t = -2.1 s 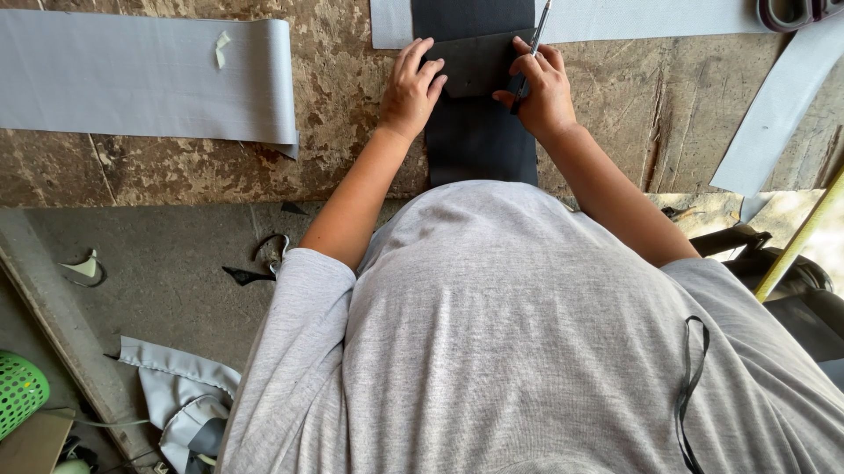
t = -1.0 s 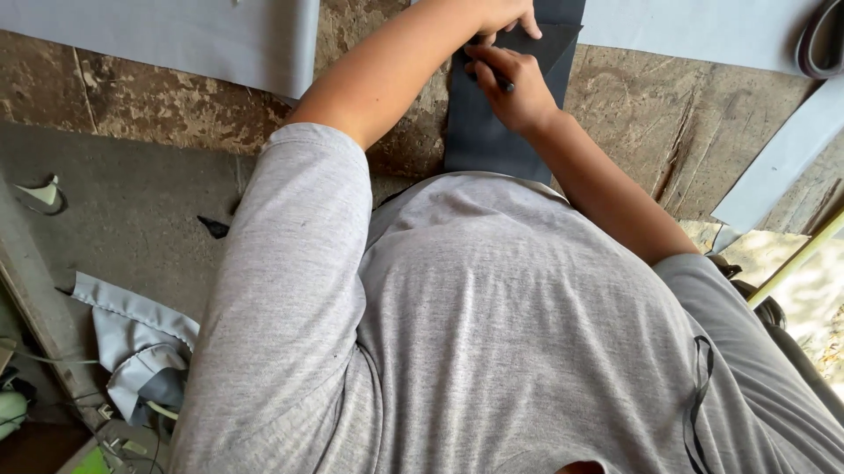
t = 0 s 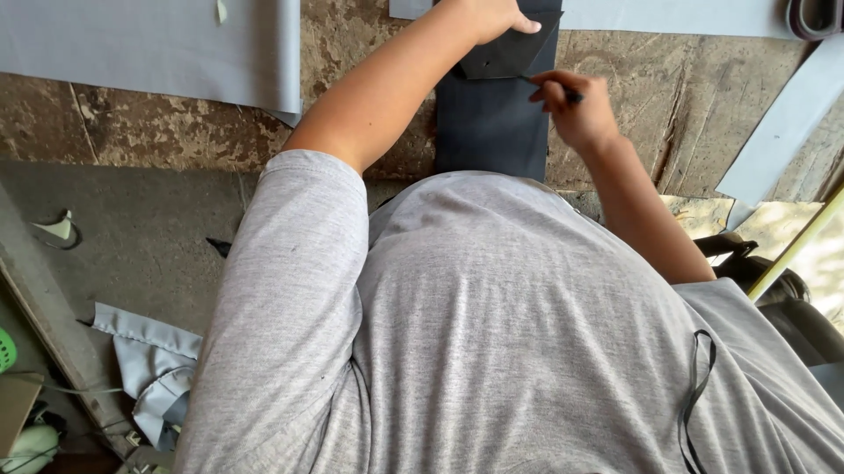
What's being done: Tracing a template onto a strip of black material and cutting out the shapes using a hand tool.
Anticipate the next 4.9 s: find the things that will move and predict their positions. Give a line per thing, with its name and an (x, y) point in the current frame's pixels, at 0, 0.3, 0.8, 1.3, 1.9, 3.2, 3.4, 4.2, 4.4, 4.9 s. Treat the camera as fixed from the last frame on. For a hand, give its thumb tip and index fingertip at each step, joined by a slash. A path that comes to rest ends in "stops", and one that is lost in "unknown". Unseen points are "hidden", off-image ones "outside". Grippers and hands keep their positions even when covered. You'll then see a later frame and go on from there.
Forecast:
dark trapezoid template with woven texture: (505, 49) (504, 48) (504, 45) (495, 119) (488, 137) (489, 118) (494, 117) (493, 119) (495, 119) (654, 98)
slim black and silver pen: (550, 87) (598, 42) (552, 95) (638, 94) (567, 128) (541, 53) (538, 15) outside (492, 29) (731, 100)
left hand: (537, 30)/outside (542, 30)/outside (517, 28)/outside (474, 155)/(485, 115) (441, 161)/(444, 153) (445, 139)/(448, 131) (443, 137)/(447, 131) (443, 136)/(448, 131) (445, 135)/(447, 124) (465, 84)/(447, 55)
right hand: (554, 79)/(529, 82) (599, 35)/(570, 34) (558, 83)/(538, 81) (590, 108)/(604, 103) (524, 158)/(541, 155) (530, 81)/(524, 67) (535, 37)/(529, 21) outside (473, 99)/(482, 47) (631, 142)/(679, 118)

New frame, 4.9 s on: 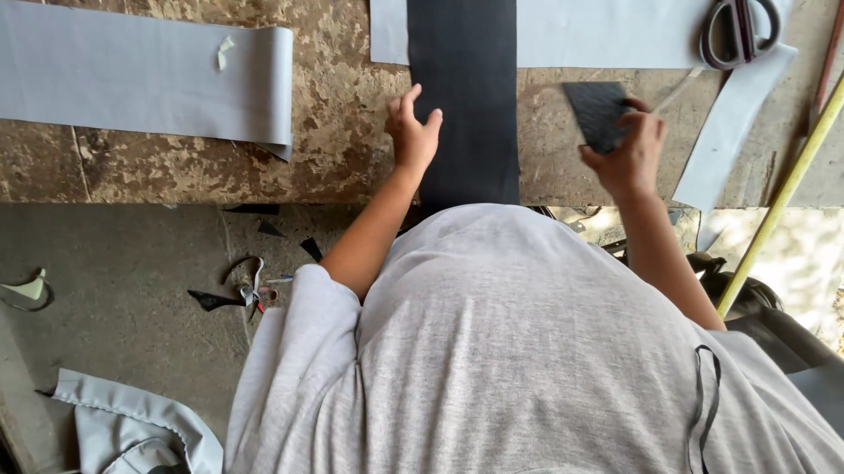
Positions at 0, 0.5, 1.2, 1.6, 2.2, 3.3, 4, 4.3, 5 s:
dark trapezoid template with woven texture: (597, 112) (681, 116) hidden hidden (706, 129) stops
slim black and silver pen: (659, 107) (762, 104) hidden hidden hidden (772, 133) (684, 57) (625, 68) (679, 118)
black material strip with pale gray backing: (466, 103) (475, 112) (733, 94) (814, 87) hidden hidden hidden hidden hidden
black material strip with pale gray backing: (148, 74) (148, 74) (148, 74) (148, 74) (148, 74) (561, 73) (492, 94) (509, 65) (517, 89)
left hand: (435, 111)/(417, 86) (445, 80)/(410, 70) (671, 122)/(683, 111) (728, 128)/(756, 113) (429, 127)/(431, 117) (452, 44)/(461, 31) (358, 104)/(346, 81) (434, 48)/(427, 7) (566, 200)/(587, 163)
right hand: (584, 151)/(620, 125) (671, 123)/(719, 113) (744, 153)/(804, 91) outside outside (694, 122)/(737, 127) (615, 94)/(659, 53) (600, 106)/(614, 89) (631, 143)/(659, 137)

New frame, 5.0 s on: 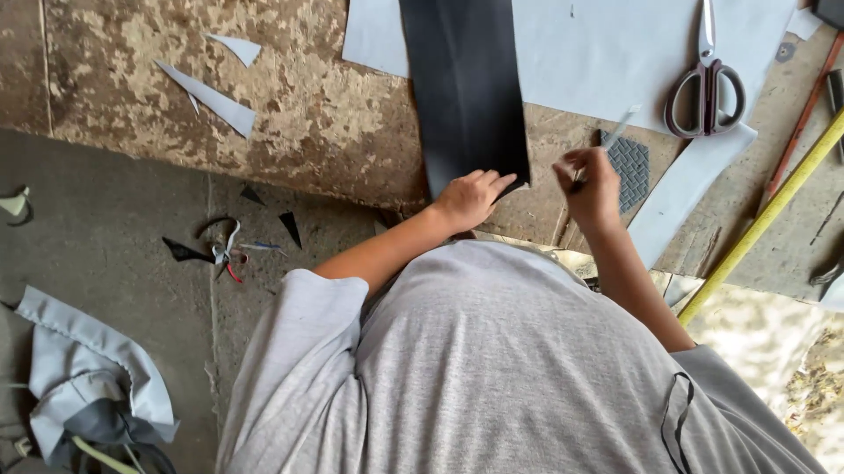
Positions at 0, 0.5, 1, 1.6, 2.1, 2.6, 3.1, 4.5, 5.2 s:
dark trapezoid template with woven texture: (629, 169) (626, 174) (530, 124) (469, 68) (470, 28) (471, 26) (471, 22) (476, 26) (496, 32)
slim black and silver pen: (603, 149) (676, 184) (583, 98) (538, 59) (526, 37) (538, 41) (537, 38) (558, 24) outside
black material strip with pale gray backing: (466, 90) (459, 133) (457, 130) (449, 83) stops
left hand: (493, 211)/(516, 178) (459, 255)/(459, 249) (452, 246)/(451, 236) (425, 104)/(422, 64) (447, 47)/outside (427, 58)/(435, 34) (426, 55)/(433, 33) (485, 88)/(499, 63) (485, 94)/(489, 95)
right hand: (556, 165)/(581, 164) (600, 203)/(644, 189) (539, 158)/(553, 121) (494, 103)/(511, 78) (495, 66)/(506, 39) (509, 67)/(513, 58) (508, 65)/(512, 56) (539, 15)/(542, 7) outside/(437, 23)

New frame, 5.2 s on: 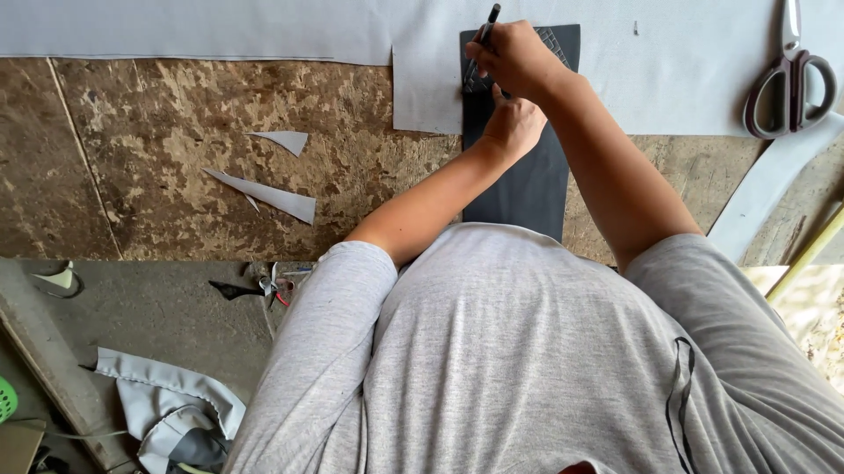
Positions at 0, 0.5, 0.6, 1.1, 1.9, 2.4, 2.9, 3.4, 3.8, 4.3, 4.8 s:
dark trapezoid template with woven texture: (538, 50) (521, 56) (521, 57) (521, 55) (519, 126) (523, 61) (527, 55) (527, 53) (531, 50) (531, 52) (548, 42)
slim black and silver pen: (481, 39) (566, 3) (576, 14) (618, 87) (587, 130) (585, 62) (586, 54) (585, 53) (588, 50) (591, 68) (499, 59)
left hand: (529, 113)/(533, 112) (530, 104)/(552, 78) (529, 103)/(551, 79) (530, 94)/(551, 75) (480, 142)/(489, 119) (483, 69)/(482, 46) (482, 56)/(481, 32) (483, 53)/(482, 29) (481, 36)/(480, 32) (498, 37)/(530, 24) (537, 26)/(517, 19)
right hand: (470, 47)/(486, 71) outside/(583, 13) (582, 3)/(577, 13) (607, 77)/(602, 88) (533, 155)/(571, 141) (547, 84)/(570, 73) (546, 77)/(569, 65) (546, 74)/(570, 64) (548, 74)/(572, 61) (576, 63)/(576, 45) (491, 53)/(480, 47)

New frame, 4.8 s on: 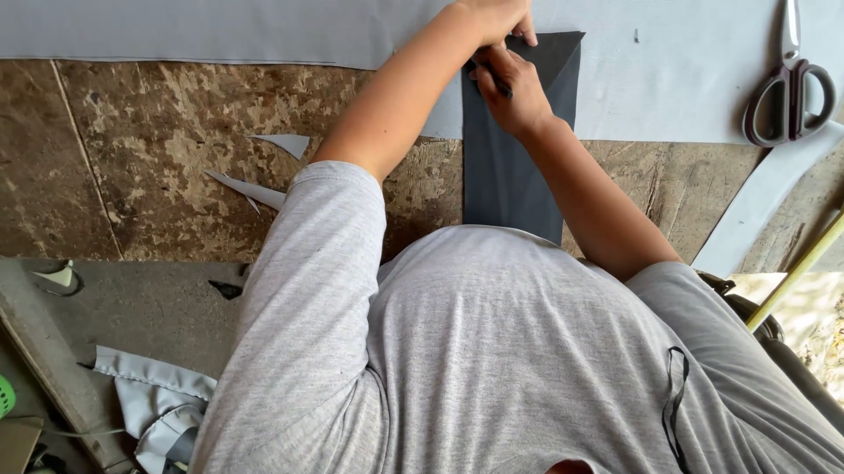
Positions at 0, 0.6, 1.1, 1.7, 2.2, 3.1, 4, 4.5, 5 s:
dark trapezoid template with woven texture: (543, 58) (534, 63) (530, 65) (530, 62) (549, 115) (517, 138) stops
slim black and silver pen: (493, 75) (529, 111) (627, 61) (585, 100) (649, 125) (580, 141) (586, 138) stops
left hand: (532, 41)/(512, 34) (537, 35)/(551, 28) (550, 39)/(539, 30) (540, 36)/(549, 31) (499, 126)/(536, 95) (469, 162)/(478, 152) (473, 160)/(479, 153) stops
right hand: (485, 69)/(474, 63) (528, 105)/(514, 106) (627, 58)/(607, 56) (582, 91)/(565, 93) (622, 122)/(623, 119) (542, 161)/(556, 153) (547, 160)/(562, 154) stops

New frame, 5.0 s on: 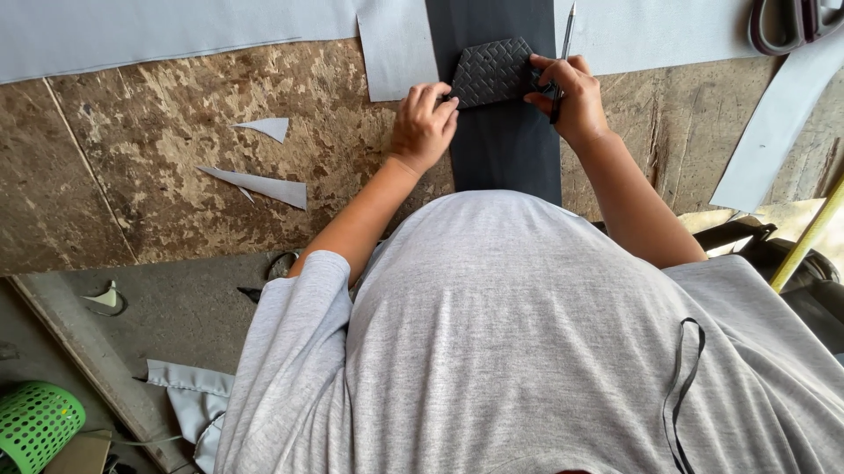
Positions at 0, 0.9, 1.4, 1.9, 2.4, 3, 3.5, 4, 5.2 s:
dark trapezoid template with woven texture: (496, 74) (484, 63) (509, 54) (497, 64) (502, 62) (514, 151) (505, 90) (502, 73) (509, 71)
slim black and silver pen: (563, 61) (527, 41) (445, 52) (563, 3) (602, 82) (590, 140) (568, 82) (562, 66) (567, 63)
left hand: (452, 106)/(454, 101) (508, 88)/(514, 78) (493, 104)/(508, 102) (509, 86)/(516, 75) (509, 85)/(517, 72) (488, 176)/(492, 151) (460, 95)/(464, 81) (457, 82)/(459, 64) (470, 81)/(485, 53)
right hand: (528, 94)/(543, 84) (497, 38)/(489, 37) (433, 63)/(451, 87) outside/(535, 12) (591, 69)/(575, 85) (536, 174)/(565, 144) (521, 119)/(542, 93) (518, 101)/(538, 77) (520, 101)/(547, 80)

